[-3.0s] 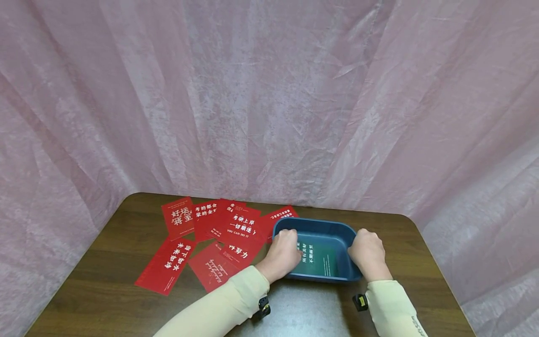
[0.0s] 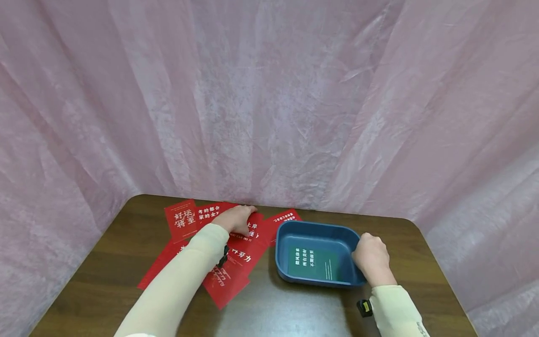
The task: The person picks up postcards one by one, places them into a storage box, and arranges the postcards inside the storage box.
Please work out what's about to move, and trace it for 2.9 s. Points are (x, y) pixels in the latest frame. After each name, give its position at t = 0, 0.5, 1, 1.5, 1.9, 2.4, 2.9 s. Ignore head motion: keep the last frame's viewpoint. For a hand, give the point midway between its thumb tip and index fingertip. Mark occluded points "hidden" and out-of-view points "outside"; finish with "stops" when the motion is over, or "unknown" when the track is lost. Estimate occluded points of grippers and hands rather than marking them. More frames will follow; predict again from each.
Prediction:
red postcard reading 考研上岸 一切顺遂: (251, 230) (246, 229) (242, 227) (236, 231) (229, 238) (225, 238) (231, 228)
left hand: (252, 222) (250, 221) (245, 222) (238, 223) (234, 221) (228, 214) (232, 209)

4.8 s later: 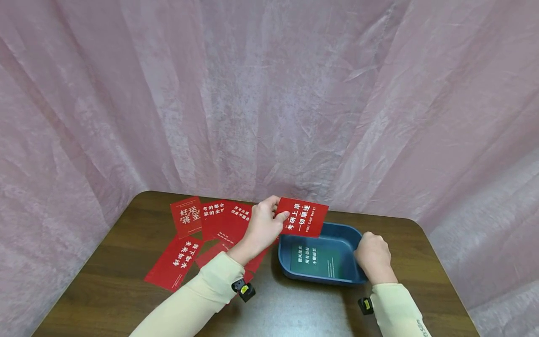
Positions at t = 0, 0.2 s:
red postcard reading 考研上岸 一切顺遂: (301, 217) (309, 226)
left hand: (286, 209) (294, 217)

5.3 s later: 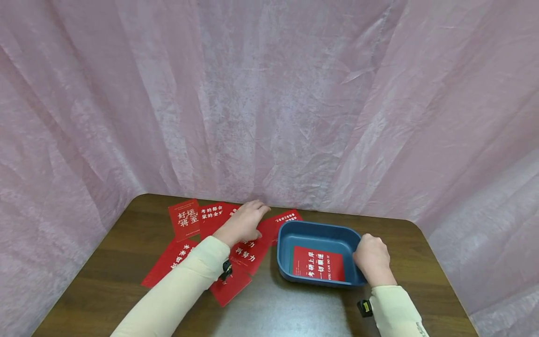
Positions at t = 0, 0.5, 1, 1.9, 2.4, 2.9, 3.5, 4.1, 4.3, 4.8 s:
red postcard reading 努力 努力 再努力: (249, 245) (249, 245) (249, 245) (248, 249) (247, 254) (245, 254) (238, 255) stops
left hand: (264, 222) (257, 235) (256, 236) (252, 239) (251, 239) (248, 243) (242, 246) (250, 245) (248, 247) (252, 239)

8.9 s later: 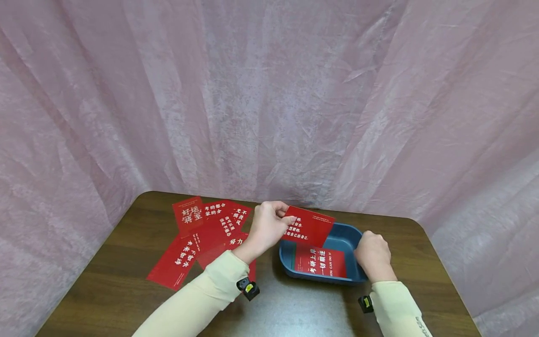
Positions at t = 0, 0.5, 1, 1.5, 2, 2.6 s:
red postcard with four lines of small text: (307, 227) (320, 245) (322, 253) (321, 260) stops
left hand: (290, 215) (305, 234) (308, 242) (303, 248) stops

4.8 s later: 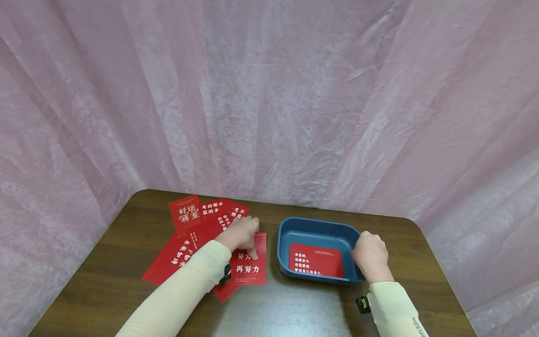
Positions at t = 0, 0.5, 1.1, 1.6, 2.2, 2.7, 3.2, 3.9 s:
red postcard reading 努力 努力 再努力: (248, 257) (247, 258) (250, 255) (253, 254) (249, 253) (246, 248) (246, 220) (269, 207)
left hand: (255, 244) (257, 243) (256, 240) (257, 236) (257, 237) (253, 227) (248, 203) (256, 194)

